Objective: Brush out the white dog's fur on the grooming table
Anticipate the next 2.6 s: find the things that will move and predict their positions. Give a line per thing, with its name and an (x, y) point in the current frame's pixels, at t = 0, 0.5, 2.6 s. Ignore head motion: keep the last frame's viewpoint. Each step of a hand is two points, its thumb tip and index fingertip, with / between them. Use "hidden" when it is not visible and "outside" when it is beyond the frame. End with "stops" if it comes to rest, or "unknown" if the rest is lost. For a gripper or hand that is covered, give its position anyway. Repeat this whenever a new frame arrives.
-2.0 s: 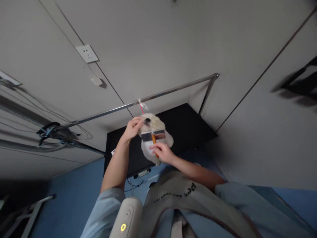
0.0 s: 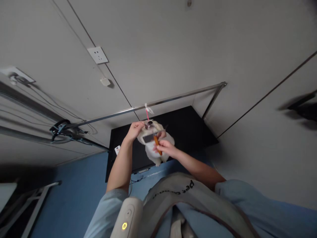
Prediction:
wooden-handled slicker brush: (156, 139) (156, 148) (152, 170)
fluffy white dog: (157, 139) (154, 140) (148, 149)
left hand: (146, 123)/(143, 131) (134, 128)/(131, 136) (123, 146)/(127, 145)
right hand: (155, 150)/(155, 149) (156, 154)/(157, 155) (149, 176)/(151, 175)

